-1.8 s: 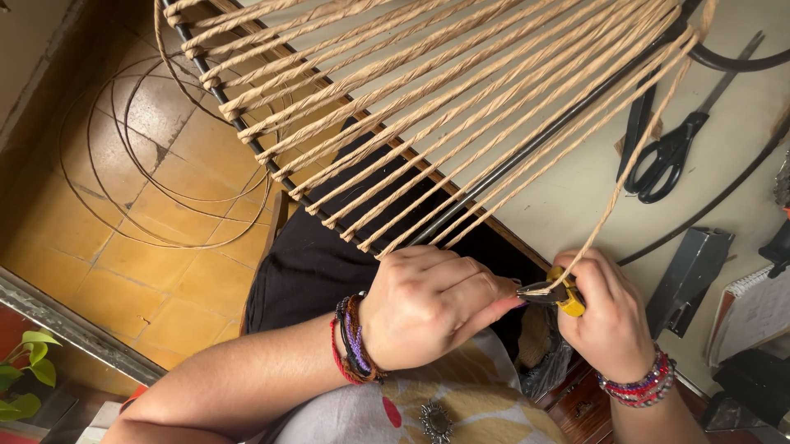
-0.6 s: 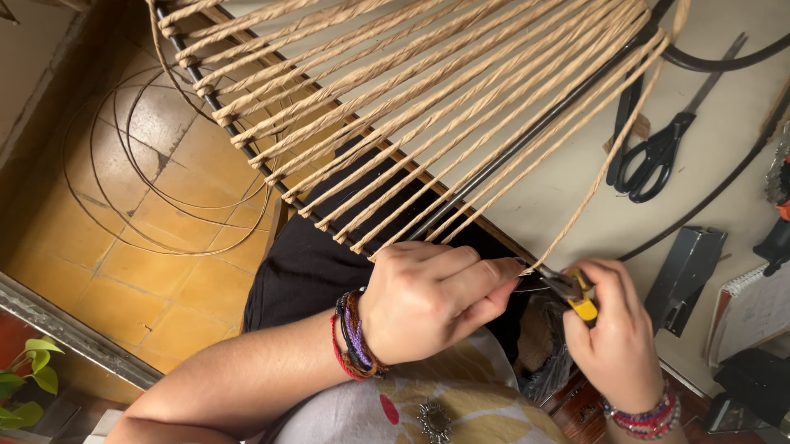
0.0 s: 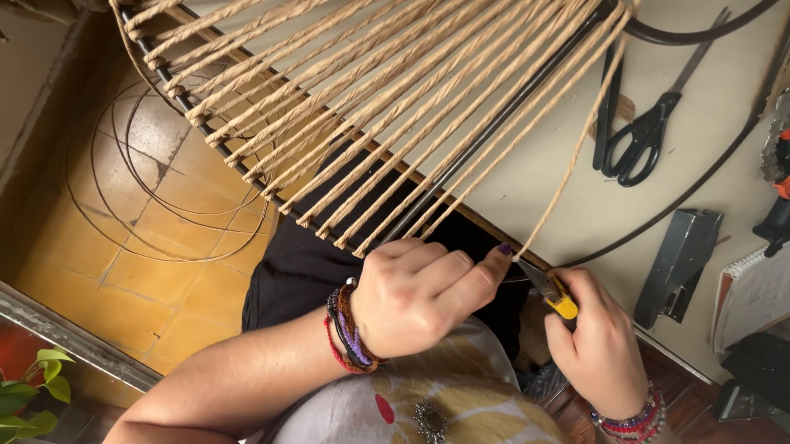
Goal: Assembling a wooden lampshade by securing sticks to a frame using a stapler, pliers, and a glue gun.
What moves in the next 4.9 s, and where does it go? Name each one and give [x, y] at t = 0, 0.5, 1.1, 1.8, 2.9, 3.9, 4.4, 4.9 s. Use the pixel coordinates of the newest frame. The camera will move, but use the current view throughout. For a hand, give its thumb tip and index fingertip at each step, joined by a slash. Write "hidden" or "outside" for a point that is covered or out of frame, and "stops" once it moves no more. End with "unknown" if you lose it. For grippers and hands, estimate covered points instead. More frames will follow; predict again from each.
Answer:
yellow and black needle-nose pliers: [558, 297] [560, 305] [554, 288] [548, 313] [570, 187] stops
dark gray stapler: [678, 266] [678, 266] [678, 266] [678, 266] [678, 266] [604, 413] [586, 414] [589, 416]
left hand: [497, 276]/[505, 257] [503, 266]/[505, 260] [484, 273]/[506, 259] [505, 285]/[522, 208] [618, 298]/[642, 291] outside/[712, 435] outside outside
right hand: [558, 313]/[554, 278] [568, 314]/[561, 288] [563, 300]/[561, 269] [567, 343]/[547, 298] [676, 290]/[754, 283] [573, 380]/[543, 289] [520, 310]/[511, 265] [519, 310]/[514, 270]

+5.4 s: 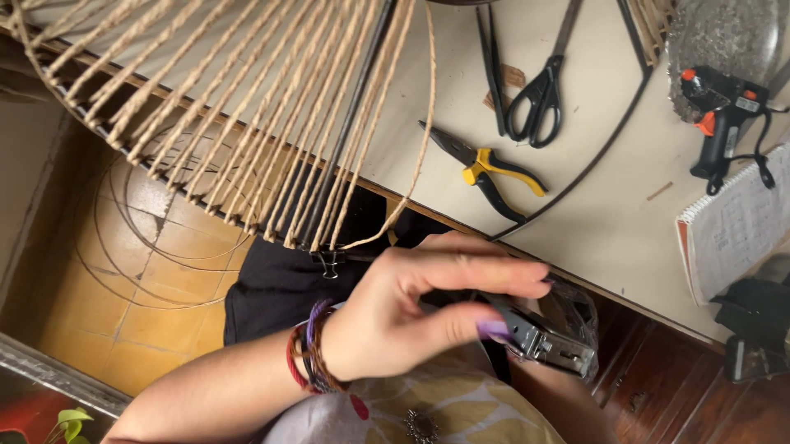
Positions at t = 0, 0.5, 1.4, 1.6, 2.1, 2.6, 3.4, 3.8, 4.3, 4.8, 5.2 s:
dark gray stapler: [533, 338] [531, 328] [515, 268] [498, 269] [479, 262] [477, 260] [472, 265] [470, 264] [489, 258] [490, 264] [527, 251]
tan twisted paper cord: [431, 117] [431, 117] [428, 118] [427, 108] [416, 99] [408, 95] [414, 95] [413, 94] [433, 96] [436, 103] [458, 110]
left hand: [505, 326]/[538, 277] [490, 285]/[509, 282] [376, 239]/[394, 230] [367, 231]/[391, 236] [356, 226]/[373, 237] [346, 221]/[363, 229] [355, 221]/[365, 234] [358, 222]/[363, 240] [369, 227]/[381, 233] [391, 229]/[408, 212] [414, 238]/[422, 232]
right hand: [479, 301]/[473, 268] [474, 314]/[467, 270] [496, 294]/[489, 280] [503, 293]/[489, 239] [473, 272]/[459, 230] [461, 264]/[452, 233] [446, 277]/[459, 238] [462, 264]/[467, 254] [473, 279]/[484, 250] [484, 286]/[495, 248] [507, 283]/[541, 240]

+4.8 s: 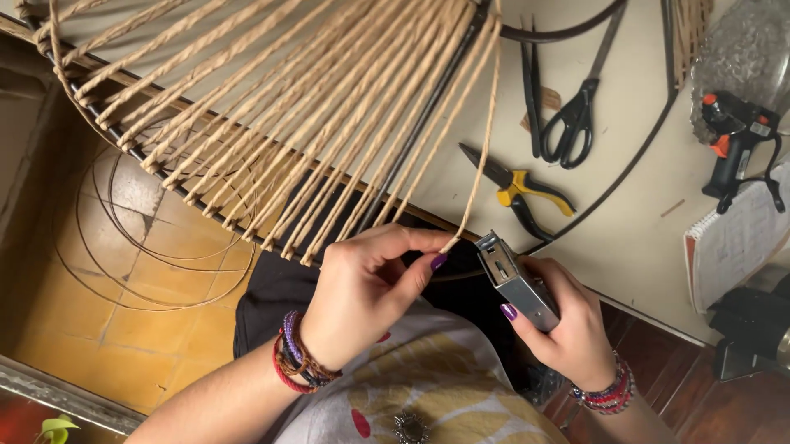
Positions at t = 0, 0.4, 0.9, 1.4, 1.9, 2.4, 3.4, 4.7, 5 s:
yellow and black needle-nose pliers: [513, 187] [513, 187] [513, 187] [513, 187] [513, 187] [513, 187] [511, 264] [510, 260] [506, 261]
dark gray stapler: [516, 282] [551, 269] [620, 237] [630, 225] [632, 230] [640, 236] stops
tan twisted paper cord: [488, 133] [512, 142] [515, 147] [518, 146] [526, 150] [534, 152] [512, 150] stops
left hand: [436, 259]/[454, 242] [456, 266]/[465, 260] [466, 261]/[476, 250] [469, 259]/[463, 259] [476, 251]/[476, 248] [474, 247]/[471, 257] [450, 274]/[458, 260] [458, 266]/[450, 266] [456, 263]/[445, 268]
right hand: [513, 306]/[522, 267] [532, 301]/[565, 258] [589, 257]/[645, 246] [601, 248]/[660, 236] [604, 251]/[661, 241] [580, 257]/[608, 227] [528, 284]/[509, 239] [515, 271]/[499, 237] [516, 265]/[499, 238]

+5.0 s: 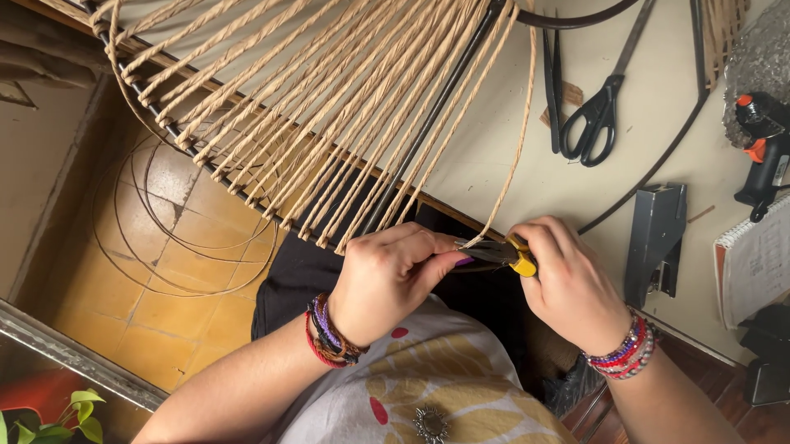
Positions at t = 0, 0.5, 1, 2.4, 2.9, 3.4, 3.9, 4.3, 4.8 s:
yellow and black needle-nose pliers: [518, 257] [543, 271] [533, 277] [522, 264] [522, 257] [553, 222] [652, 229] [677, 238] [651, 250]
tan twisted paper cord: [523, 133] [516, 132] [518, 133] [519, 132] [522, 129] [505, 130] stops
small brown paper scrap: [571, 94] [571, 94] [571, 94] [571, 94] [571, 94] [571, 94] [571, 94] [605, 132] [648, 183]
left hand: [466, 249]/[455, 254] [461, 254]/[462, 247] [466, 252]/[467, 243] [466, 258]/[459, 252] [463, 250]/[456, 247] [443, 219]/[456, 179] [579, 143]/[598, 120] [548, 100]/[549, 92] [684, 148]/[707, 151]
right hand: [528, 262]/[512, 233] [556, 285]/[548, 252] [546, 298]/[539, 261] [548, 278]/[526, 256] [537, 274]/[520, 245] [549, 243]/[568, 205] [628, 245]/[681, 232] [657, 251]/[706, 237] [638, 262]/[673, 231]

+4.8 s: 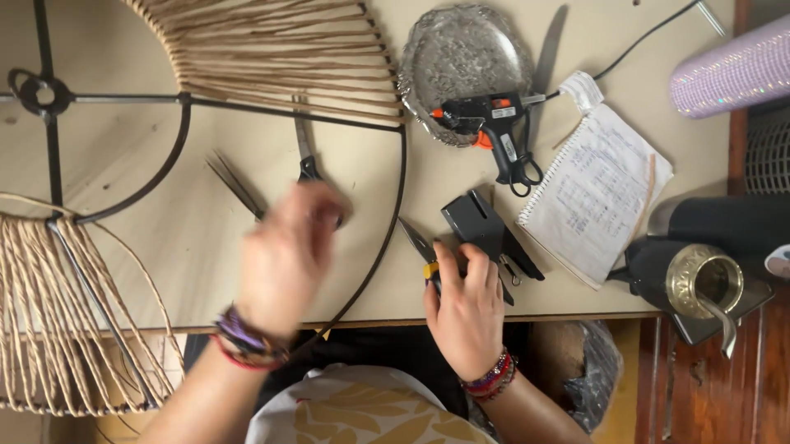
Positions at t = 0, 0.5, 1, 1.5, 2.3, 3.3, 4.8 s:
black and orange glue gun: [489, 122] [494, 114] [517, 114] [505, 190] [428, 284] [423, 309] [411, 300]
small brown paper scrap: [351, 236] [402, 263] [380, 246] [366, 270] [297, 307] [296, 330] hidden
left hand: [323, 212]/[339, 206] [388, 263]/[399, 255] [371, 245]/[374, 244] [355, 270]/[368, 281] [285, 311]/[297, 318] [281, 329]/[279, 340] [293, 307]/[293, 318]
right hand: [435, 283]/[440, 246] [496, 162]/[527, 116] [538, 151]/[542, 127] [531, 214]/[532, 185] [438, 322]/[449, 272] [427, 336]/[455, 275] [428, 327]/[438, 280]

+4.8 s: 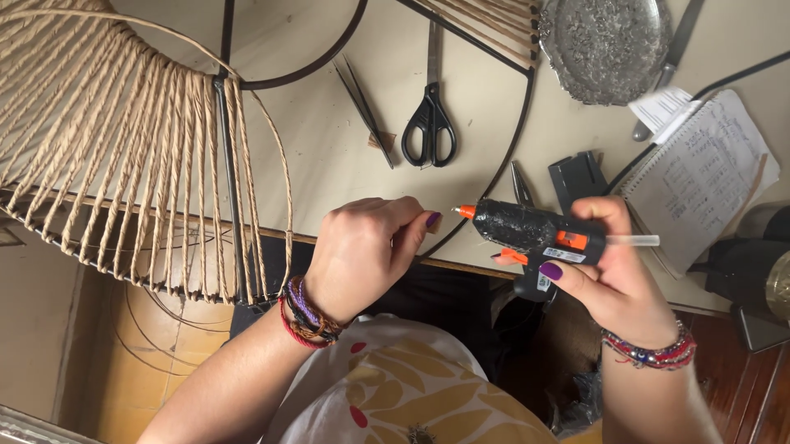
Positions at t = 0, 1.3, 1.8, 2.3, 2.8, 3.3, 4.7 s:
black and orange glue gun: [541, 234] [531, 238] [540, 227] [616, 105] [585, 111] stops
tan twisted paper cord: [285, 166] [285, 166] [285, 166] [285, 166] [288, 157] [291, 147] [289, 159]
small brown paper scrap: hidden [443, 235] [452, 232] [465, 211] [363, 217] [236, 246] [299, 250]
left hand: [429, 217]/[421, 230] [438, 221]/[423, 236] [446, 222]/[431, 240] [456, 199]/[464, 220] [344, 209]/[371, 213] [219, 240]/[240, 246] [279, 241]/[295, 238]
right hand: [550, 265]/[571, 221] [536, 263]/[568, 216] [540, 251]/[574, 209] [626, 143]/[623, 94] [459, 231]/[440, 218] [296, 260]/[284, 264] [301, 265]/[292, 290]

